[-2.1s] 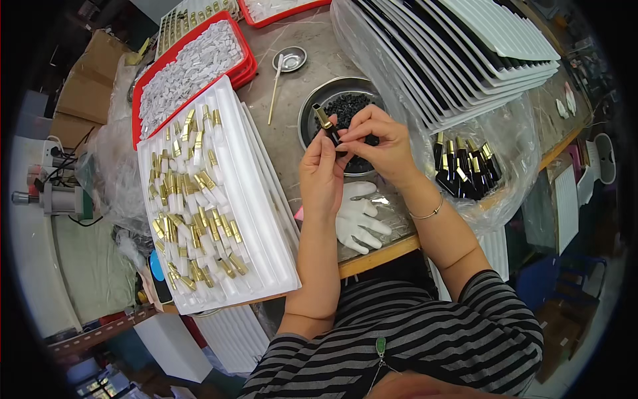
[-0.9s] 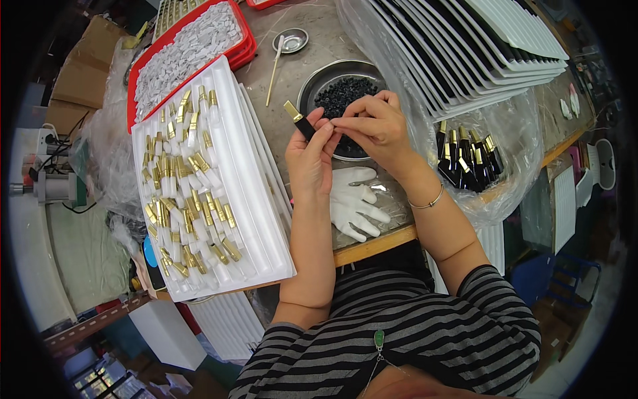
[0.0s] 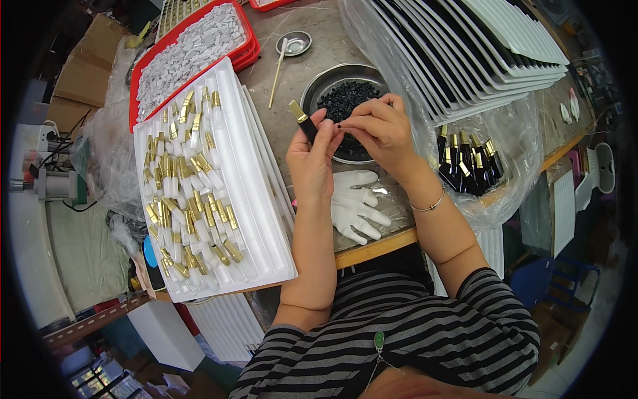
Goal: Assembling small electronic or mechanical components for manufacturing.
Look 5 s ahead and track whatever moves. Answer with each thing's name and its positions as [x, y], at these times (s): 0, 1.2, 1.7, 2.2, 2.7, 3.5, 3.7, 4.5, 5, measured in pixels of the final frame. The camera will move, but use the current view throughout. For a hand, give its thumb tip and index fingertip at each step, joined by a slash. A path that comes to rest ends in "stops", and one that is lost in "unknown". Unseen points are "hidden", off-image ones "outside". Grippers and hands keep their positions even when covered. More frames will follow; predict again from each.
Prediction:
black tube with gold end: [306, 124] [324, 121] [326, 121] [329, 122] [328, 122] [316, 121] [312, 127] [311, 130] [304, 133]
tiny black plastic insert: [339, 126] hidden hidden hidden hidden [351, 110] [345, 117] [340, 122] [337, 122]
right hand: [351, 129]/[351, 124] [347, 127]/[348, 124] [345, 127]/[347, 125] [348, 125]/[347, 124] [345, 127]/[345, 123] [360, 108]/[352, 108] [353, 114]/[348, 121] [347, 122]/[351, 121] [349, 127]/[349, 121]

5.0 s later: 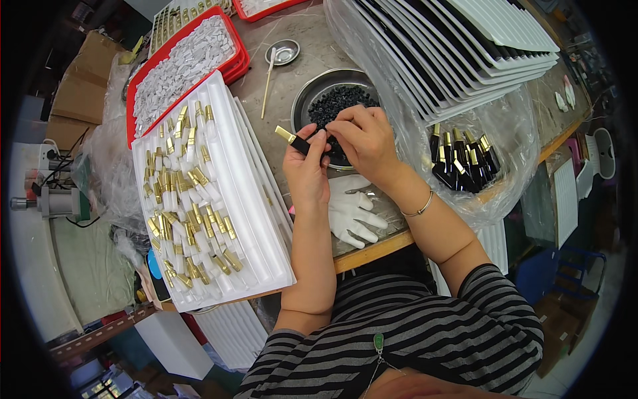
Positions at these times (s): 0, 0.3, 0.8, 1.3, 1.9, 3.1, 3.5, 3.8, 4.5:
black tube with gold end: [296, 142] [294, 142] [295, 142] [299, 142] [303, 139] [313, 129] [313, 128] [315, 128] [319, 129]
left hand: [321, 134]/[313, 127] [320, 134]/[310, 127] [324, 134]/[309, 128] [327, 136]/[314, 129] [330, 137]/[318, 129] [306, 131]/[318, 119] [307, 132]/[317, 114] [310, 132]/[319, 113] [319, 134]/[323, 112]

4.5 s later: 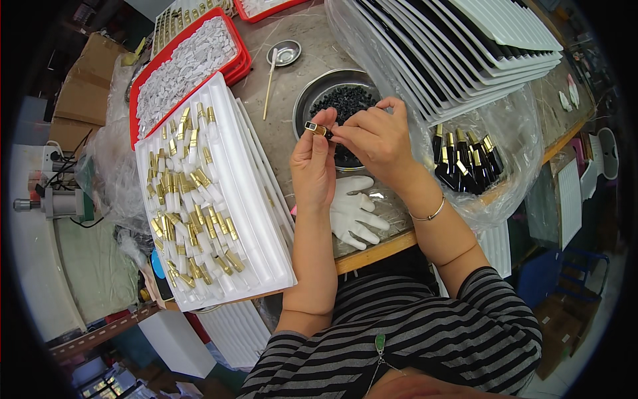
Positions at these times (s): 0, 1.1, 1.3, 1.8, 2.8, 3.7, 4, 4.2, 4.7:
left hand: [320, 136]/[324, 113] [313, 139]/[329, 121] [314, 143]/[328, 122] [314, 143]/[330, 124] [316, 134]/[330, 126] [321, 135]/[333, 127] [322, 134]/[335, 125] [324, 133]/[334, 123] [321, 137]/[324, 122]
right hand: [340, 138]/[344, 135] [338, 145]/[347, 141] [338, 147]/[347, 142] [338, 149]/[346, 144] [334, 141]/[334, 141] [333, 130]/[337, 137] [334, 131]/[333, 136] [335, 129]/[331, 133] [328, 136]/[325, 137]

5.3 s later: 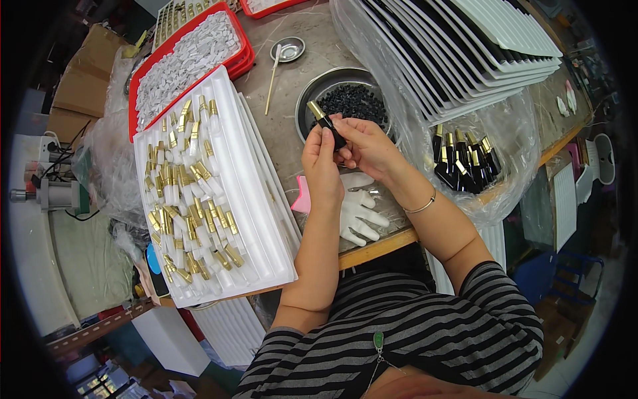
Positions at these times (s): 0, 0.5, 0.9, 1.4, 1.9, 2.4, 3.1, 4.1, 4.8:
left hand: [327, 128]/[337, 118] [323, 129]/[334, 122] [323, 129]/[334, 122] [333, 132]/[336, 126] [320, 131]/[329, 131] [322, 129]/[335, 125] [325, 128]/[339, 125] [314, 129]/[333, 124] [324, 127]/[342, 125]

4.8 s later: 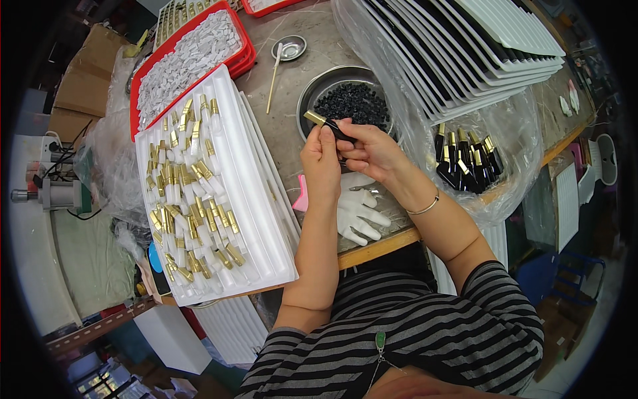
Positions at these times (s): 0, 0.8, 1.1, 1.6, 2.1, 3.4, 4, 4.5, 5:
left hand: [325, 126]/[343, 124] [317, 125]/[337, 122] [315, 125]/[336, 119] [310, 126]/[333, 117] [313, 126]/[333, 121] [310, 125]/[328, 128] [312, 124]/[331, 129] [310, 127]/[335, 127] [313, 131]/[336, 131]
right hand: [343, 122]/[340, 134] [342, 124]/[330, 134] [343, 121]/[327, 131] [343, 124]/[324, 132] [337, 133]/[326, 141] [343, 136]/[340, 130] [341, 138]/[340, 132] [333, 143]/[334, 121] [331, 144]/[325, 127]

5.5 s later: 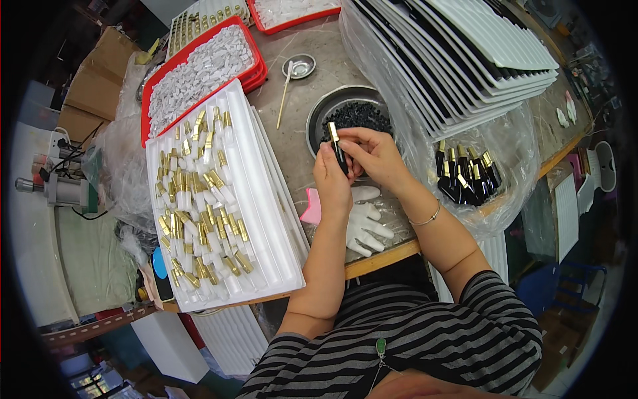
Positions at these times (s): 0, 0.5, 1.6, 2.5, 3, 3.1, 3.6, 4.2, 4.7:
black tube with gold end: [337, 147] [329, 150] [379, 113] [375, 113] [376, 110] [386, 103] [376, 94] [371, 83] [388, 103]
white grooved tray with four black and gold tubes: [230, 338] [230, 338] [230, 338] [230, 338] [230, 338] [230, 338] [230, 338] [218, 390] [225, 386]
left hand: [321, 145]/[343, 148] [313, 148]/[337, 146] [362, 40]/[356, 30] [359, 39]/[356, 38] [266, 110]/[260, 97] [183, 176]/[172, 164] [262, 386]/[267, 385] [262, 366]/[268, 362] [259, 370]/[258, 361]
right hand: [345, 143]/[336, 139] [346, 145]/[341, 145] [381, 114]/[371, 121] [377, 115]/[367, 121] [383, 110]/[372, 114] [388, 102]/[375, 105] [375, 89]/[363, 92] [371, 78]/[359, 80] [387, 98]/[376, 102]

